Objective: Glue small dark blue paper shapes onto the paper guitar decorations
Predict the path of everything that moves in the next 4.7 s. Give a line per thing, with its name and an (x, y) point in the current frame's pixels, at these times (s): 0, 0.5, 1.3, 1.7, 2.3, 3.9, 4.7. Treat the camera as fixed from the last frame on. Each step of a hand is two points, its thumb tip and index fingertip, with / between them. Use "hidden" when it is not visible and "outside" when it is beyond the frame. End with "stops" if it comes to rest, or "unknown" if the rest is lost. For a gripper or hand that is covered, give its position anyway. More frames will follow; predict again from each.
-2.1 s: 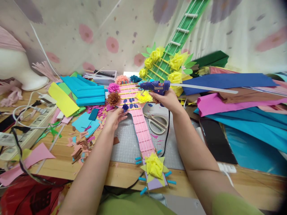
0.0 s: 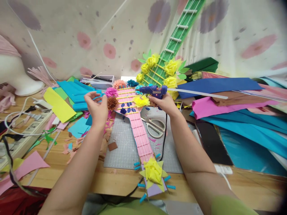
dark blue hot glue gun: (154, 91) (157, 89) (155, 90) (155, 90) (151, 91) (152, 91) (141, 103)
small dark blue paper shape: hidden hidden hidden hidden (126, 101) hidden (119, 107)
left hand: (104, 96)/(95, 93) (120, 102)/(119, 103) (122, 105)/(122, 102) (121, 99)/(119, 96) (123, 98)/(124, 99) (123, 100)/(121, 97) (123, 108)/(118, 105)
right hand: (147, 97)/(153, 100) (151, 95)/(154, 98) (149, 95)/(154, 99) (149, 95)/(152, 98) (144, 97)/(148, 99) (146, 96)/(149, 99) (137, 110)/(138, 107)

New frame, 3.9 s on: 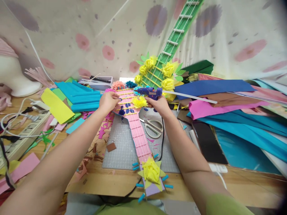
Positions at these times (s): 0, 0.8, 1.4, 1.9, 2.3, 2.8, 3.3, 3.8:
dark blue hot glue gun: (150, 93) (139, 104) (137, 105) (136, 106) (136, 106) (136, 105) (141, 102) (151, 94)
small dark blue paper shape: hidden (118, 108) (117, 109) (117, 110) (117, 110) (117, 109) (115, 109) (111, 113)
left hand: (122, 101)/(119, 98) (121, 109)/(117, 106) (119, 109)/(115, 108) (119, 109)/(115, 108) (120, 109)/(115, 108) (120, 109)/(115, 109) (116, 109)/(112, 109) (113, 112)/(110, 112)
right hand: (144, 98)/(147, 100) (136, 111)/(136, 108) (133, 111)/(135, 110) (134, 112)/(134, 110) (133, 111)/(132, 108) (134, 112)/(133, 110) (137, 108)/(137, 105) (145, 101)/(151, 104)

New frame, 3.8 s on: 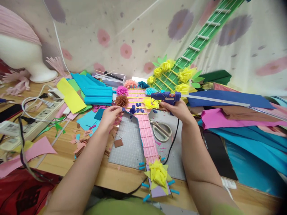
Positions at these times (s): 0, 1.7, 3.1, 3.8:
left hand: (125, 108)/(122, 108) (128, 98)/(129, 110) (138, 107)/(134, 102) (132, 103)/(133, 98)

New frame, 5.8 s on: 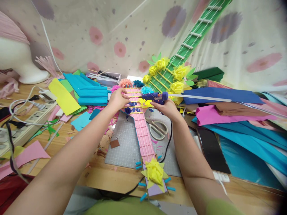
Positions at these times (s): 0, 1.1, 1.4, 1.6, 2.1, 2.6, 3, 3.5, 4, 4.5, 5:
dark blue hot glue gun: (155, 97) (140, 109) (141, 108) (141, 108) (140, 108) (140, 108) (142, 107) (158, 95) (159, 96) stops
right hand: (150, 103)/(153, 106) (137, 115)/(136, 110) (137, 113)/(136, 109) (137, 113)/(136, 108) (137, 114)/(136, 109) (138, 114)/(136, 108) (138, 112)/(137, 108) (151, 101)/(159, 108) (151, 101)/(159, 107) (151, 102)/(158, 107) (153, 102)/(157, 104)

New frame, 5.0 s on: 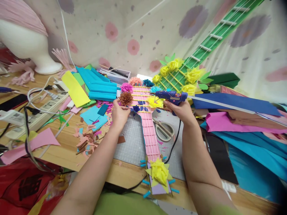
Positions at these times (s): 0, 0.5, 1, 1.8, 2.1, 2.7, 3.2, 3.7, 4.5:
dark blue hot glue gun: (172, 97) (170, 97) (171, 97) (169, 98) (170, 98) (170, 97) (159, 104) (153, 106) (153, 105)
left hand: (130, 110)/(121, 99) (131, 109)/(123, 101) (126, 104)/(122, 101) (125, 93)/(121, 88) (137, 97)/(136, 92) (137, 99)/(139, 94) (136, 108)/(130, 104) stops
right hand: (163, 102)/(167, 104) (162, 102)/(167, 106) (163, 102)/(167, 105) (163, 103)/(168, 106) (163, 103)/(167, 107) (163, 102)/(167, 106) (155, 110)/(156, 108) (151, 113)/(151, 110) (151, 112)/(151, 108)

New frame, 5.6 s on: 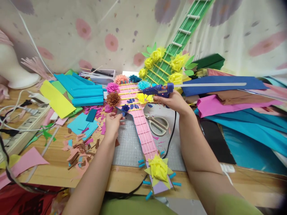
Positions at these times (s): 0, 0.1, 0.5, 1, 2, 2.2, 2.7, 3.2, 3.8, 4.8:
dark blue hot glue gun: (160, 90) (160, 90) (159, 91) (158, 92) (158, 92) (158, 92) (158, 91) (158, 91) (157, 93) (143, 101)
left hand: (123, 113)/(114, 113) (123, 113)/(115, 113) (124, 112)/(116, 113) (123, 112)/(116, 112) (123, 109)/(120, 110) (119, 108)/(120, 109) (118, 108)/(120, 108) (115, 106)/(113, 108) (127, 102)/(126, 97) (123, 108)/(116, 103)
right hand: (153, 98)/(156, 99) (153, 97)/(155, 99) (152, 98)/(155, 98) (151, 99)/(155, 100) (151, 99)/(155, 99) (152, 99)/(155, 99) (152, 98)/(154, 98) (153, 98)/(154, 96) (152, 99)/(153, 97) (142, 108)/(141, 103)

